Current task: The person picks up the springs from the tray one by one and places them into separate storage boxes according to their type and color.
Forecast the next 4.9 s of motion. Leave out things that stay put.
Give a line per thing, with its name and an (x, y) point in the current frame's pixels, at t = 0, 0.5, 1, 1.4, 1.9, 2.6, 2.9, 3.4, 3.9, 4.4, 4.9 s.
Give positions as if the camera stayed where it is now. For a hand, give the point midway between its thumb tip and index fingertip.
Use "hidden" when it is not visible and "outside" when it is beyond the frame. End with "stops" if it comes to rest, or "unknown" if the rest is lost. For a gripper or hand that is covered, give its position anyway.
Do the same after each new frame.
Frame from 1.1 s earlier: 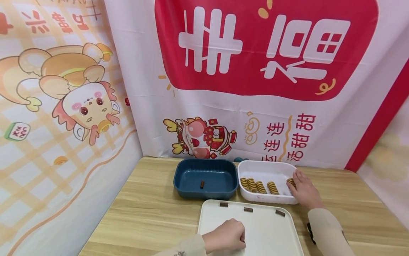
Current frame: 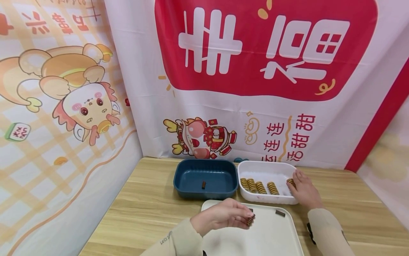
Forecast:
small brown spring: (251, 220) (251, 214) (245, 205) (235, 191) (211, 178) hidden hidden hidden (199, 184) (198, 184) (195, 183)
left hand: (250, 215) (250, 208) (244, 200) (232, 186) (210, 174) (195, 179) (195, 179) (194, 179) (193, 178) (206, 183) (227, 195)

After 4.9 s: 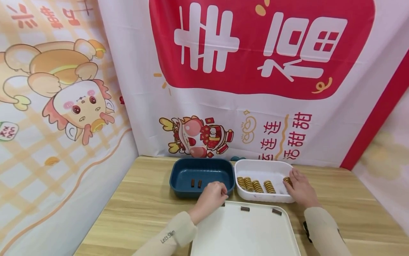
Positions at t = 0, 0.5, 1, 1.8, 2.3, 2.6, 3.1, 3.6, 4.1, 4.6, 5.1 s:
small brown spring: (223, 205) hidden hidden hidden hidden hidden (228, 202) (226, 195) (225, 193) (215, 187) (203, 177)
left hand: (224, 194) (221, 203) (221, 203) (220, 205) (221, 206) unknown

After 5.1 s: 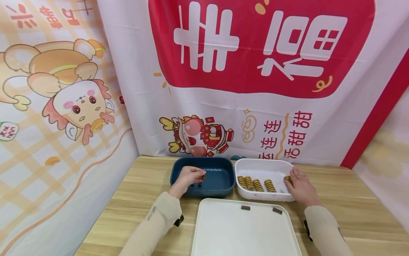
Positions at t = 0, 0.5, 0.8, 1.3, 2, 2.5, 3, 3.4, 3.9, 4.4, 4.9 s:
small brown spring: (203, 176) hidden hidden hidden (190, 182) stops
left hand: (202, 173) (189, 176) (185, 176) (185, 176) (185, 175) (195, 173) (216, 175) (243, 203) (244, 206) stops

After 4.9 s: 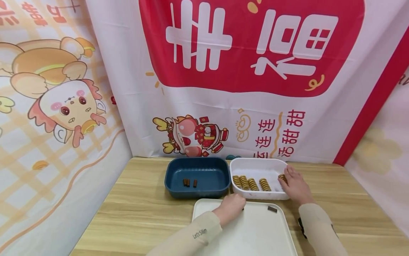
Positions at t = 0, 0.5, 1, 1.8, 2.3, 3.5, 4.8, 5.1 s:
small brown spring: (243, 209) (240, 208) (240, 206) (237, 199) (232, 190) (215, 179) hidden hidden
left hand: (237, 206) (235, 208) (236, 208) (235, 196) (229, 188) (212, 175) (178, 176) (179, 176)

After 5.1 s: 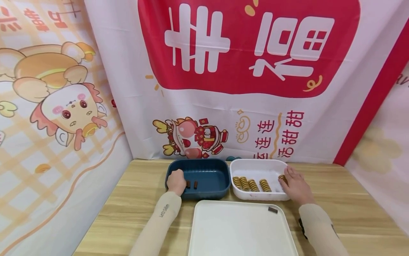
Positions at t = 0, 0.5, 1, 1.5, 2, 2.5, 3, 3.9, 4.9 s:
left hand: (180, 178) (179, 177) (187, 177) (221, 178) (248, 206) (262, 223) (269, 211) (271, 208) (272, 210)

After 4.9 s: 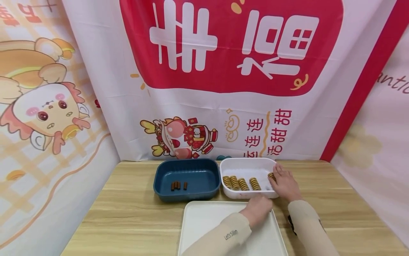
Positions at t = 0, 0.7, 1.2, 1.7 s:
left hand: (262, 209) (273, 211) (262, 194) unknown

